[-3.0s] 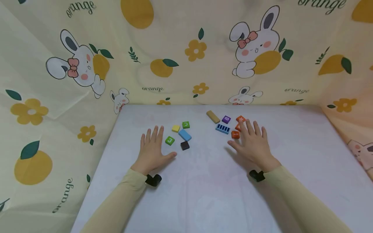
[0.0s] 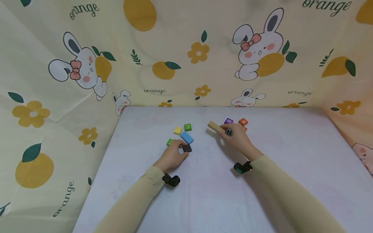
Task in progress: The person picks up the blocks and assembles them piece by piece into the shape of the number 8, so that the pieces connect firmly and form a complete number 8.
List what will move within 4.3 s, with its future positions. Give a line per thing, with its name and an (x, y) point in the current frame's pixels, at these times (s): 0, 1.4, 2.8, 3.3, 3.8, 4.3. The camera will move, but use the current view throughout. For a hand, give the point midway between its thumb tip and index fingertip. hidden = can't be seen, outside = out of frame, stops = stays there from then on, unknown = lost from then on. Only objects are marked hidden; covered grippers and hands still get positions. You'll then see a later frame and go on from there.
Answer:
long natural wood block: (216, 127) (212, 154) (208, 155) stops
black square block: (187, 148) (190, 151) (195, 149) stops
left hand: (190, 149) (192, 151) (197, 149) (197, 148) (195, 146) (175, 142)
right hand: (223, 131) (219, 153) (215, 155) stops

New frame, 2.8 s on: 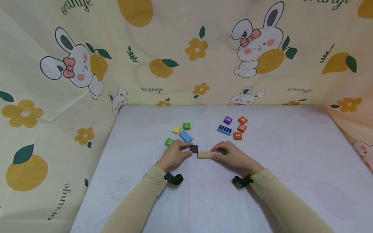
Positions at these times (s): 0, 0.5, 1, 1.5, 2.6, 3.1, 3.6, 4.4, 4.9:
green number 3 block: (169, 142) (169, 142) (169, 142) (169, 142) (169, 142) (173, 147) (185, 160) (196, 162) (196, 161)
left hand: (196, 149) (196, 148) (194, 146) (174, 141) (173, 143) (176, 148) (189, 162) (198, 163) (197, 161)

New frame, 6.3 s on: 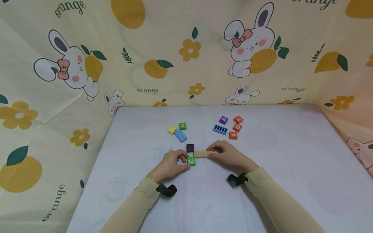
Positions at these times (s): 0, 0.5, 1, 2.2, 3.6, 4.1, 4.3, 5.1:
orange number 1 block: (233, 135) (233, 135) (233, 135) (232, 137) (215, 146) stops
right hand: (211, 153) (220, 144) (238, 134) (237, 139) (219, 146) (219, 146) (219, 146) (223, 142)

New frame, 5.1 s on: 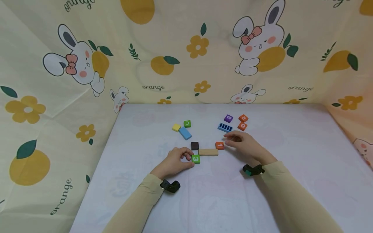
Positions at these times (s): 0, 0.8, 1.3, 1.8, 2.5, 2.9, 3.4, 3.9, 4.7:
orange number 0 block: (242, 126) (242, 126) (242, 126) (242, 126) (241, 133) (233, 146) (224, 157) stops
right hand: (228, 140) (248, 123) (247, 125) (246, 127) (245, 133) (236, 148) (228, 159) stops

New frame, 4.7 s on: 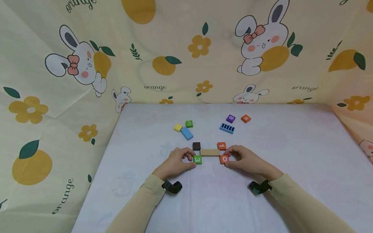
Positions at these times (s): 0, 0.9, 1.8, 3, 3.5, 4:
orange letter block: (246, 118) (246, 118) (246, 118) (245, 119) (246, 122) (247, 128)
right hand: (227, 160) (227, 159) (233, 148) (251, 118) (250, 122) (251, 129)

